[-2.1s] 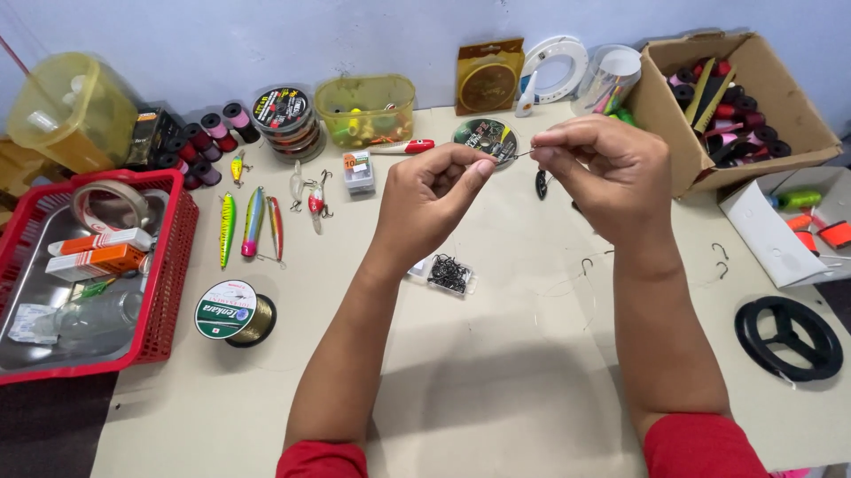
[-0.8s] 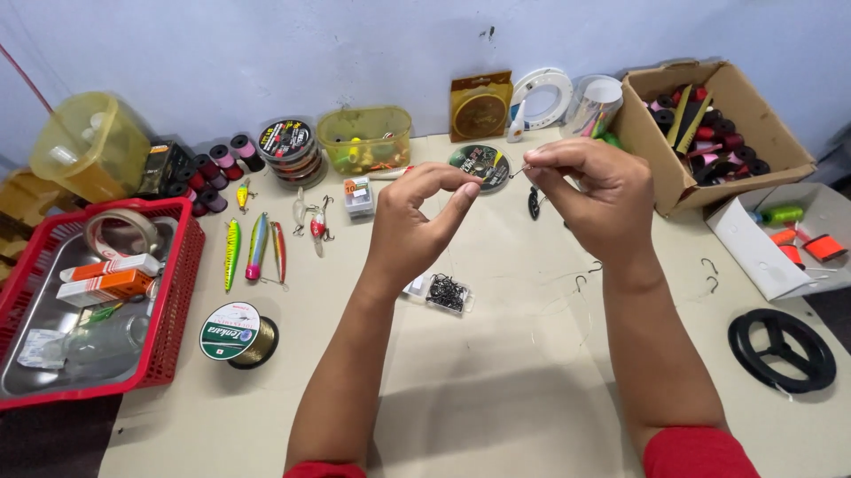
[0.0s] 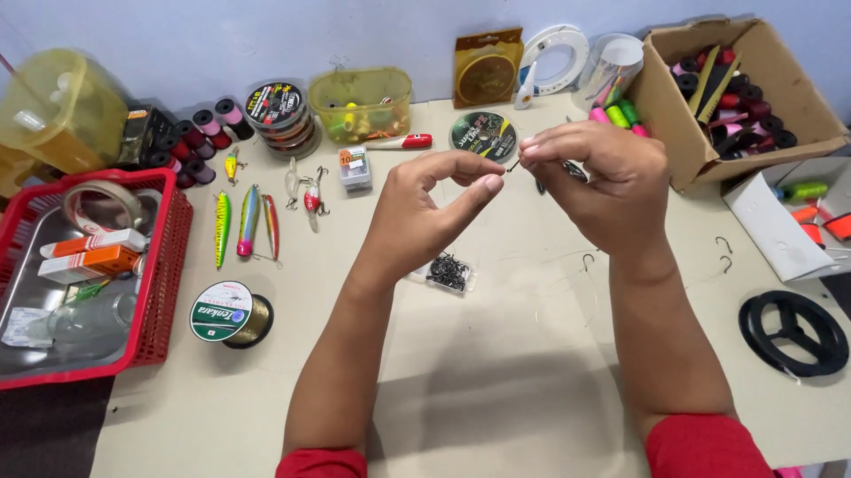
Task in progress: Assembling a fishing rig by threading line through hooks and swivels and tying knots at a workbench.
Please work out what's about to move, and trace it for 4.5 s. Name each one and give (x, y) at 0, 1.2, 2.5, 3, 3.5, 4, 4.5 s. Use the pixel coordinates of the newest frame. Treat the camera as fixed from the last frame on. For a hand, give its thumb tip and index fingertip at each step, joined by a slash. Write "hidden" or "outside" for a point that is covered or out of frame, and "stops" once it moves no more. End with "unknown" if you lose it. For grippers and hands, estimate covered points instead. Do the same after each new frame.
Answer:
black fishing hook: (515, 165) (468, 154) (480, 159) (479, 154) (480, 155) (478, 147) (474, 146)
thin clear fishing line: (507, 173) (464, 159) (478, 164) stops
left hand: (498, 185)/(502, 171) (464, 153)/(469, 137) (464, 153)/(469, 139) (465, 154)/(467, 140) (468, 157)/(470, 143) (463, 153)/(468, 140) (458, 151)/(463, 138)
right hand: (524, 150)/(528, 156) (483, 173)/(475, 142) (493, 165)/(494, 155) (498, 157)/(486, 154) (495, 162)/(504, 131) (493, 163)/(496, 166) (492, 167)/(495, 170)

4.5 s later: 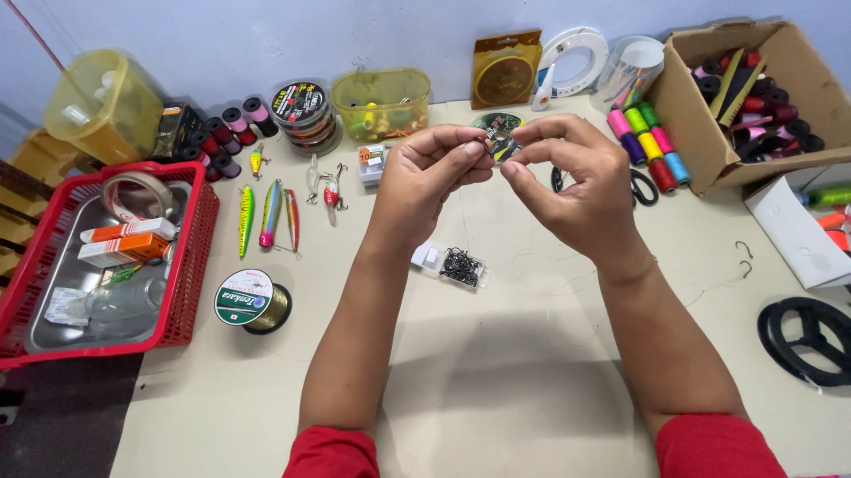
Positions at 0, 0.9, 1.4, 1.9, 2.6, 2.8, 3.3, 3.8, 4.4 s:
black fishing hook: (491, 141) (492, 141) (487, 141) (483, 139) (483, 151) (501, 163) (528, 165) (542, 142) (517, 264)
thin clear fishing line: (496, 154) (496, 153) (490, 160) (486, 165) (507, 152) (500, 167) (517, 170) (518, 154) (554, 128)
left hand: (476, 146)/(481, 133) (476, 146)/(481, 135) (474, 143)/(480, 133) (473, 140)/(479, 130) (472, 144)/(463, 99) (497, 171)/(495, 114) (506, 169)/(525, 150) (504, 161)/(509, 162) (490, 151)/(487, 167)
right hand: (508, 161)/(511, 163) (509, 156)/(508, 144) (502, 169)/(502, 169) (500, 177)/(499, 184) (527, 153)/(523, 150) (510, 164)/(501, 157) (538, 155)/(536, 157) (558, 134)/(554, 142) (663, 87)/(659, 87)

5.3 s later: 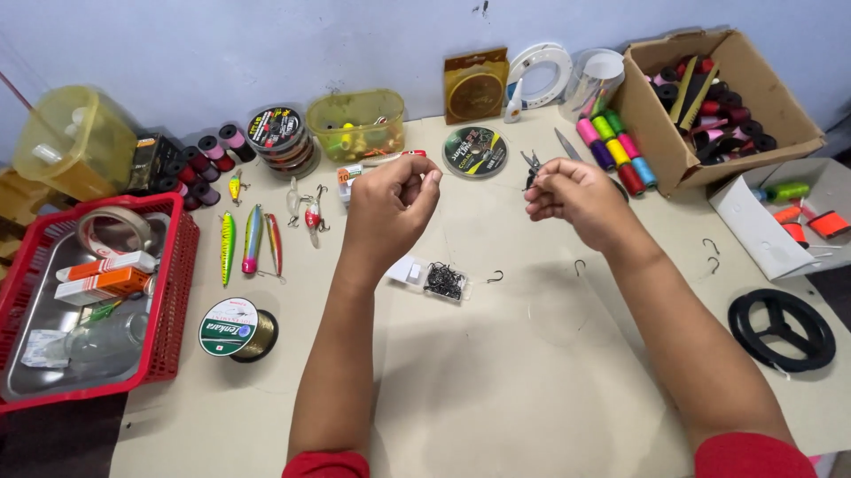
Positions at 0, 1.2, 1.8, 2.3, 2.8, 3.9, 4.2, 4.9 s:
thin clear fishing line: (485, 178) (472, 193) (471, 197) (453, 182) (453, 190) (487, 187) (495, 192) (478, 179)
left hand: (433, 176)/(438, 179) (466, 189)/(474, 192) (466, 194)/(471, 195) (441, 184)/(452, 154) (420, 185)/(438, 168) (461, 196)/(470, 193) (475, 202)/(481, 198) (449, 183)/(455, 180)
right hand: (541, 181)/(536, 182) (465, 206)/(461, 200) (434, 222)/(440, 230) (438, 209)/(440, 207) (481, 200)/(474, 192) (514, 190)/(496, 174) (517, 190)/(499, 178) (513, 182)/(509, 175)

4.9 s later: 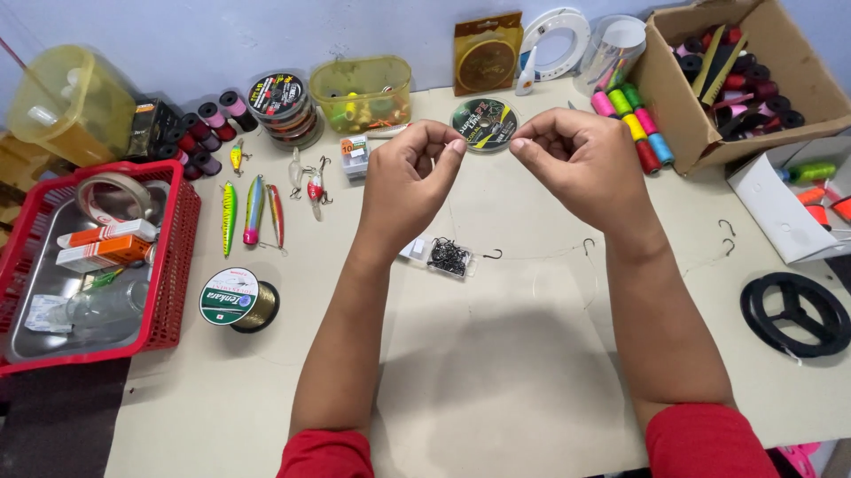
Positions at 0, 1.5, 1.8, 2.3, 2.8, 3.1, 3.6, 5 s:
black fishing hook: hidden hidden hidden (490, 195) hidden hidden hidden (494, 173)
thin clear fishing line: (488, 145) (484, 146) (480, 148) (480, 146) (481, 145) (491, 150) (501, 147) (502, 189)
left hand: (457, 148)/(463, 146) (473, 150)/(477, 142) (474, 149)/(478, 142) (462, 142)/(468, 140) (471, 155)/(478, 147) (482, 165)/(492, 157) (477, 157)/(487, 154) (484, 174)/(491, 173)
right hand: (525, 149)/(520, 142) (498, 147)/(495, 143) (497, 147)/(491, 144) (498, 143)/(495, 125) (482, 135)/(465, 157) (512, 121)/(502, 118) (520, 127)/(515, 127) (502, 169)/(492, 178)

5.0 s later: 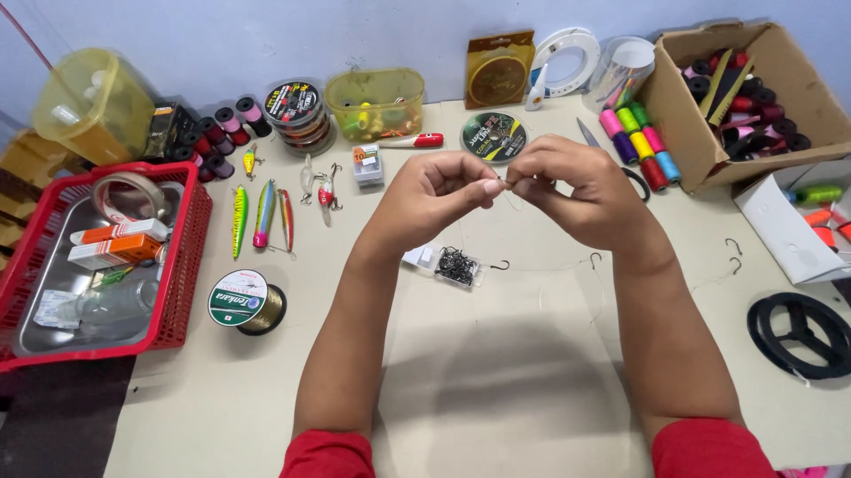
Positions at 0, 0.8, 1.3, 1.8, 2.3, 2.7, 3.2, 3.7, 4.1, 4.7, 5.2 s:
black fishing hook: (505, 185) (507, 158) (502, 182) (491, 197) (503, 194) (540, 154) (514, 154) (514, 161) (499, 186) (484, 195) (506, 187)
thin clear fishing line: (513, 200) (502, 172) (508, 200) (497, 197) (505, 202) (513, 171) (508, 163) (506, 165) (499, 176) (487, 197) (500, 198)
left hand: (496, 186)/(502, 185) (486, 154)/(495, 159) (492, 189)/(495, 190) (499, 198)/(497, 203) (497, 204)/(496, 209) (490, 183)/(495, 183) (495, 170)/(501, 174) (494, 170)/(496, 178) (492, 174)/(494, 180) (482, 198)/(484, 200) (489, 204)/(492, 206)
right hand: (514, 181)/(503, 190) (525, 170)/(511, 180) (513, 179)/(504, 180) (497, 184)/(488, 183) (504, 187)/(504, 187) (543, 158)/(543, 149) (519, 149)/(524, 145) (531, 159)/(524, 164) (519, 180)/(511, 171) (502, 191)/(494, 188) (502, 192)/(500, 186)

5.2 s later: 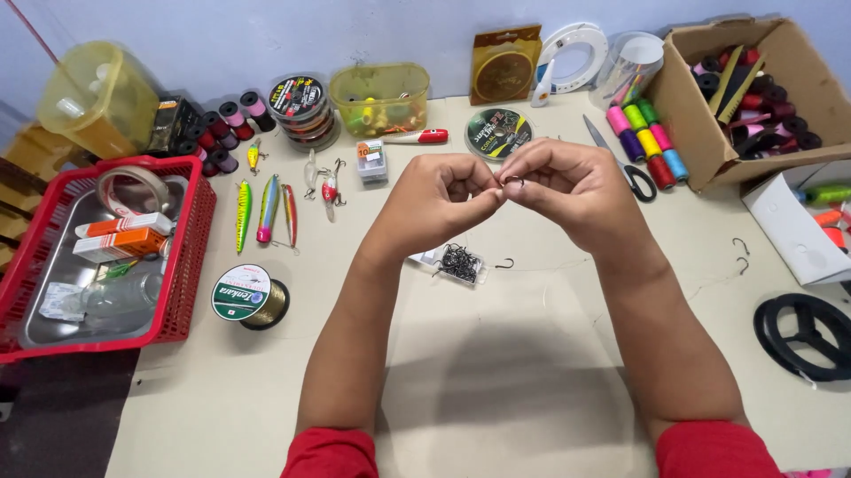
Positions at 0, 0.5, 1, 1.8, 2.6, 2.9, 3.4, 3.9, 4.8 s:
black fishing hook: (512, 183) (550, 154) (529, 147) (507, 161) (496, 191) (502, 208) (505, 219) (511, 245) (593, 119)
thin clear fishing line: (505, 194) (516, 180) (516, 159) (499, 159) (497, 195) (501, 212) (501, 225) (508, 250) (517, 164)
left hand: (495, 200)/(497, 202) (498, 192)/(501, 193) (499, 168)/(502, 169) (486, 163)/(488, 168) (496, 196)/(492, 200) (501, 208)/(497, 212) (495, 231)/(495, 233) (502, 256)/(502, 258) (498, 173)/(487, 186)
right hand: (508, 188)/(506, 181) (547, 161)/(545, 154) (525, 143)/(537, 142) (516, 160)/(520, 164) (508, 192)/(498, 185) (513, 213)/(500, 203) (506, 234)/(497, 218) (515, 243)/(517, 235) (599, 120)/(594, 120)

